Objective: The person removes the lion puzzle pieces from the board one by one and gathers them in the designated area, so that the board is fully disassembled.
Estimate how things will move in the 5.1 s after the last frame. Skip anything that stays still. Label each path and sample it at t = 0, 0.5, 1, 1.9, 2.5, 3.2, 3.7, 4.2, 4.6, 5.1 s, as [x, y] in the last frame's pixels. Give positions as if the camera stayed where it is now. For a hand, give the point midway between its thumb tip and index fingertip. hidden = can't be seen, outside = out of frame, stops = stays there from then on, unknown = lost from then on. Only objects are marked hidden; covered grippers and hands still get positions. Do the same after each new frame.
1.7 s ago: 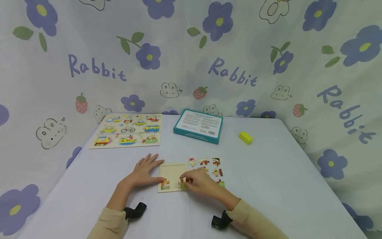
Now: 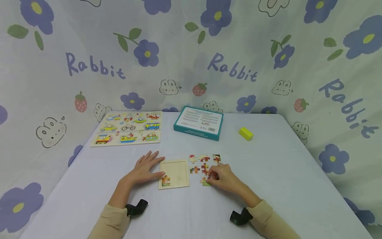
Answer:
orange and green corner jigsaw piece: [166, 181] [166, 181] [166, 181] [166, 181] [166, 181] [166, 181] [165, 181] [165, 181] [167, 181] [175, 174]
right hand: [205, 182] [204, 183] [202, 181] [185, 180] [170, 183] [162, 183] [161, 182] [161, 180] [161, 178] [170, 171]

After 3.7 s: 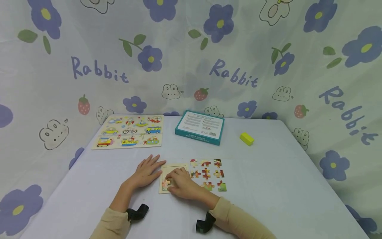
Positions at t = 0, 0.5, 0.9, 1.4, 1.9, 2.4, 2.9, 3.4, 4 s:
orange and green corner jigsaw piece: [166, 185] [166, 185] [168, 185] [176, 179] [184, 175] [193, 175] [196, 180] [195, 185] hidden
right hand: [162, 186] [162, 184] [162, 182] [171, 175] [180, 174] [189, 175] [191, 181] [191, 184] unknown

